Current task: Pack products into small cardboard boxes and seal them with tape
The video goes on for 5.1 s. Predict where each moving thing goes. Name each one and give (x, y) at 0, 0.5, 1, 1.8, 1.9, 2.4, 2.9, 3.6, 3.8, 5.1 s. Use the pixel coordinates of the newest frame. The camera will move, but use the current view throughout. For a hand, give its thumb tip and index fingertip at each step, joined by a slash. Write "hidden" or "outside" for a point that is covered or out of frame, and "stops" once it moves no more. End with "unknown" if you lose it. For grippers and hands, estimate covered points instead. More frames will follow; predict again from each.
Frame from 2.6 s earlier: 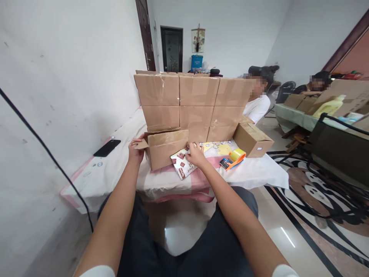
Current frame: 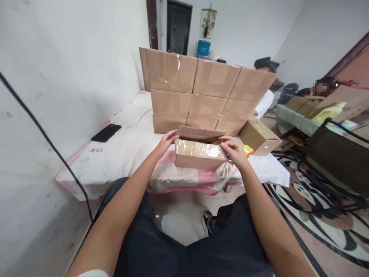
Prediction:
small cardboard box: (199, 151) (202, 153) (201, 155) (200, 154) (200, 155) (199, 156) (204, 153) (205, 154) (208, 153) (208, 156)
orange and blue tape dispenser with yellow roll: (247, 151) (247, 151) (247, 151) (247, 151) (247, 151) (247, 151) (247, 151) (243, 159) (241, 162) (252, 170)
left hand: (177, 136)/(178, 131) (185, 140)/(185, 135) (185, 141)/(185, 136) (186, 143)/(183, 135) (187, 143)/(183, 136) (181, 141)/(183, 139) (199, 160)/(203, 149) (199, 159)/(204, 149) (221, 167)/(221, 158) (239, 181)/(230, 189)
right hand: (222, 143)/(222, 150) (223, 152)/(218, 159) (224, 154)/(216, 153) (221, 150)/(219, 144) (221, 150)/(218, 148) (219, 149)/(220, 139) (249, 144)/(251, 143) (241, 151)/(241, 153) (246, 153)/(241, 154) (272, 160)/(256, 164)

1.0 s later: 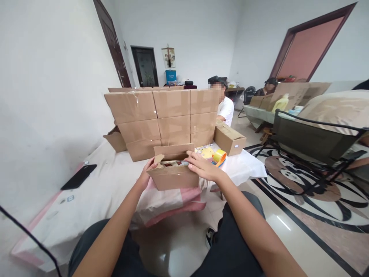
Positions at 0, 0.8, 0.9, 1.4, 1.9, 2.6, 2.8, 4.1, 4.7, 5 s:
orange and blue tape dispenser with yellow roll: (219, 158) (219, 158) (219, 158) (219, 158) (219, 158) (217, 162) (211, 166) (221, 171) (220, 176) (219, 179)
left hand: (158, 162)/(159, 157) (158, 164)/(155, 157) (158, 164)/(156, 158) (154, 163)/(156, 160) (174, 176)/(176, 165) (174, 175)/(176, 164) (193, 178)/(192, 169) (213, 185)/(209, 195) (214, 192)/(207, 199) (217, 199)/(207, 206)
right hand: (189, 166)/(185, 166) (191, 161)/(188, 156) (190, 161)/(190, 160) (192, 160)/(192, 151) (217, 148)/(219, 146) (212, 156)/(214, 158) (213, 158)/(211, 159) (232, 158)/(224, 165) (229, 160)/(224, 163) (228, 161)/(219, 166)

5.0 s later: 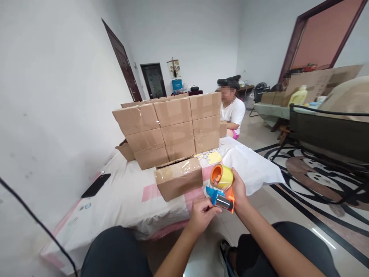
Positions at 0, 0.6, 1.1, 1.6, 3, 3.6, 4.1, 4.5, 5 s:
orange and blue tape dispenser with yellow roll: (221, 187) (217, 176) (214, 170) stops
strip of clear tape: hidden (211, 193) (198, 182) (200, 163) (156, 176) (157, 171) (157, 172) (158, 173) (158, 175)
left hand: (219, 208)/(210, 216) (212, 202)/(214, 205) (195, 185)/(197, 183) (186, 178)/(180, 168) (163, 185)/(152, 166) (154, 179)/(152, 169) (155, 179)/(151, 169) (156, 179)/(157, 169) (155, 177)/(158, 173)

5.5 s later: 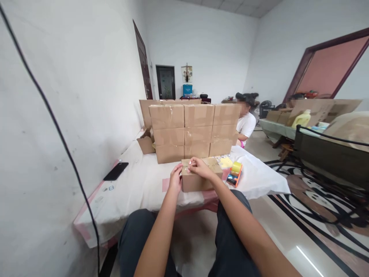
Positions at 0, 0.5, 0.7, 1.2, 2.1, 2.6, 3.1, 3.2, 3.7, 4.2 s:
left hand: (185, 167)/(185, 166) (183, 171)/(186, 167) (183, 172)/(186, 168) (181, 169)/(182, 165) (191, 175)/(178, 159) (190, 175)/(186, 169) (190, 175)/(186, 168) (190, 176)/(186, 167) (186, 177)/(181, 169) (188, 176)/(181, 168)
right hand: (190, 169)/(191, 165) (189, 166)/(192, 164) (190, 163)/(193, 162) (188, 163)/(191, 154) (185, 164)/(188, 162) (185, 168)/(187, 163) unknown

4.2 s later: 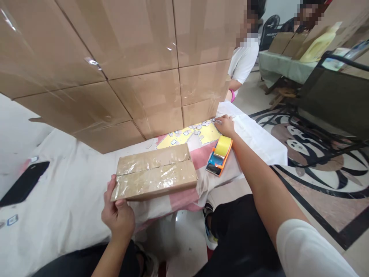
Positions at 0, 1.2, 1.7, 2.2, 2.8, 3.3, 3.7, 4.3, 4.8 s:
small cardboard box: (156, 172) (157, 174) (158, 173) (148, 205) (148, 205) (148, 205) (148, 205) (148, 205) (159, 174)
small white and blue label sticker: (214, 121) (219, 115) (226, 109) (218, 187) (209, 216) (224, 211) (193, 207) (169, 202) (207, 170)
left hand: (121, 199)/(112, 179) (122, 195)/(113, 178) (123, 193)/(116, 176) (136, 216)/(145, 202) (208, 219)/(208, 229) (214, 221)/(211, 225) (188, 209)/(187, 219) (164, 202)/(164, 212) (130, 162)/(120, 154)
right hand: (215, 123)/(215, 120) (221, 115)/(221, 115) (225, 104)/(228, 110) (213, 195)/(214, 182) (217, 225)/(213, 204) (241, 209)/(229, 207) (207, 141)/(202, 144) (170, 220)/(163, 201) (206, 167)/(212, 177)

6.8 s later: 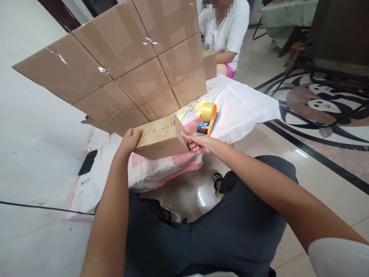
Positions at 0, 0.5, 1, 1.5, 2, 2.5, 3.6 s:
small cardboard box: (161, 138) (161, 138) (161, 138) (162, 138) (161, 139) (161, 139) (149, 142)
left hand: (141, 129)/(139, 130) (142, 128)/(140, 130) (142, 129)/(140, 130) (142, 129)/(140, 130) (142, 129)/(140, 131) (136, 129)/(133, 128) (169, 155)/(156, 149)
right hand: (181, 134)/(191, 142) (181, 133)/(190, 145) (184, 132)/(191, 137) (191, 140)/(190, 140) (181, 137)/(185, 136) (181, 141)/(181, 131) (171, 152)/(178, 143)

